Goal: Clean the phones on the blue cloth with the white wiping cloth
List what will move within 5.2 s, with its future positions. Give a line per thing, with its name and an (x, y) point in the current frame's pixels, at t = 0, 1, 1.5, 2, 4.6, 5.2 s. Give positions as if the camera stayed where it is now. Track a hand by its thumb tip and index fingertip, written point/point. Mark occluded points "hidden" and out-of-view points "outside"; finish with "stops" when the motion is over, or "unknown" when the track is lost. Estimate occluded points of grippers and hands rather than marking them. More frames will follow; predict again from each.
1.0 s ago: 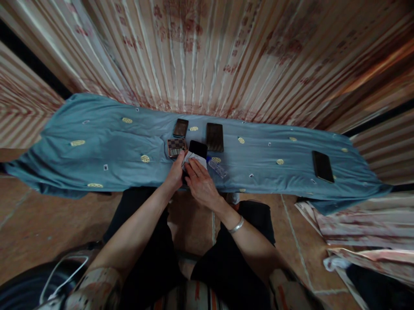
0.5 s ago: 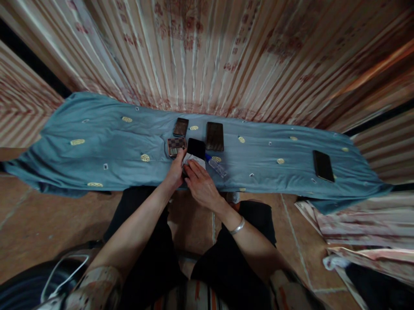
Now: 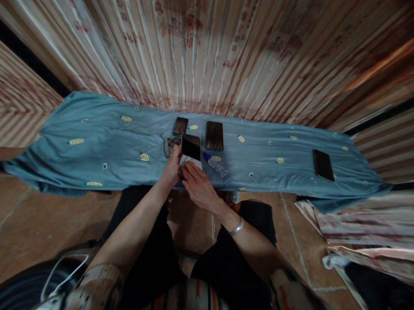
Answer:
white wiping cloth: (190, 163) (190, 162) (190, 157) (193, 153) (195, 151) (198, 150)
right hand: (183, 181)/(179, 169) (187, 181)/(182, 168) (185, 175)/(182, 162) (187, 170)/(184, 157) (190, 166)/(190, 153) (190, 165)/(191, 152)

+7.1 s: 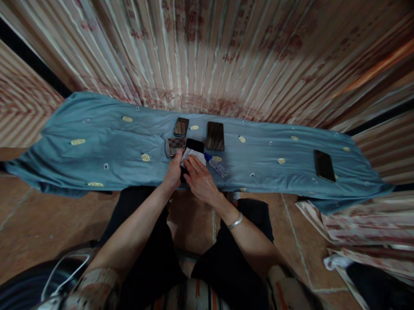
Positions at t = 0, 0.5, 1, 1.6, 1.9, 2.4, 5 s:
black smartphone: (193, 158) (188, 157) (188, 156) (188, 154) (185, 150) (187, 148) hidden
white wiping cloth: (193, 157) (195, 156) (194, 159) (193, 155) (191, 159) (193, 162) (221, 156)
right hand: (184, 174)/(182, 161) (192, 171)/(189, 158) (184, 176)/(181, 163) (190, 171)/(187, 157) (187, 177)/(185, 162) (187, 179)/(180, 167) (224, 146)/(220, 145)

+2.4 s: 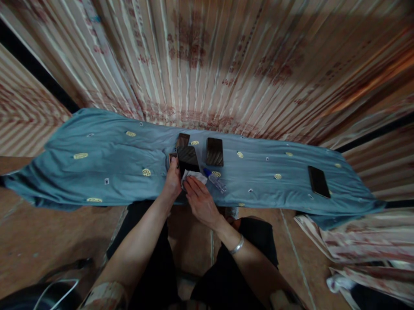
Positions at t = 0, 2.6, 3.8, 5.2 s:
black smartphone: (189, 164) hidden (216, 151) (215, 149)
white wiping cloth: (194, 177) (220, 171) (224, 167) (218, 175)
right hand: (188, 195)/(182, 183) (224, 162)/(220, 159) (229, 166)/(225, 160) (223, 170)/(219, 161)

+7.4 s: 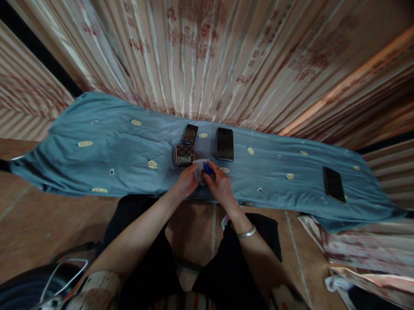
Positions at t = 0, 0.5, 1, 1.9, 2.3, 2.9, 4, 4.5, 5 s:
clear spray bottle with blue cap: (210, 173) (214, 171) (211, 175) hidden hidden hidden hidden (221, 175) (221, 175)
left hand: (200, 164)/(203, 166) (199, 164)/(204, 165) (198, 166)/(203, 166) (198, 168)/(201, 171) (195, 168)/(201, 169) (189, 168)/(199, 168) (172, 153)/(174, 150) (177, 154)/(178, 151) (177, 151)/(182, 151)
right hand: (206, 174)/(207, 162) (208, 173)/(205, 163) (208, 176)/(204, 162) (207, 178)/(201, 168) (207, 177)/(203, 165) (211, 169)/(206, 165) unknown

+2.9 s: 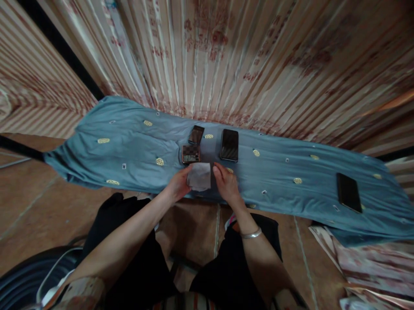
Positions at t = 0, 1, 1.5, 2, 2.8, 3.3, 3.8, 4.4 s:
white wiping cloth: (199, 176) hidden hidden hidden (191, 155) (188, 154) (188, 154) (191, 153)
checkered flip phone: (190, 153) (190, 153) (188, 156) (187, 156) (188, 161) (186, 165) stops
left hand: (193, 166)/(203, 166) (178, 151)/(180, 149) (183, 152)/(183, 150) (183, 149)/(187, 150) (187, 156)/(192, 153) (186, 157)/(193, 152) (187, 158)/(193, 156) (184, 154)/(196, 150)

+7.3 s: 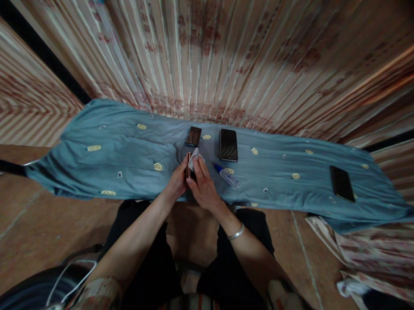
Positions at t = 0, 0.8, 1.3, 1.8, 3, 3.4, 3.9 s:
white wiping cloth: (195, 158) (189, 166) (192, 165) (190, 166) (192, 170) (191, 169) (185, 171)
checkered flip phone: (190, 166) (186, 162) (185, 162) (182, 162) hidden (184, 162) (188, 165)
left hand: (187, 157)/(194, 153) (183, 154)/(190, 154) (177, 154)/(188, 152) (175, 152)/(186, 151) unknown
right hand: (186, 180)/(192, 157) (180, 188)/(183, 167) (183, 188)/(185, 166) (178, 189)/(180, 168) (196, 181)/(189, 164) (194, 175)/(187, 165) (188, 175)/(180, 167)

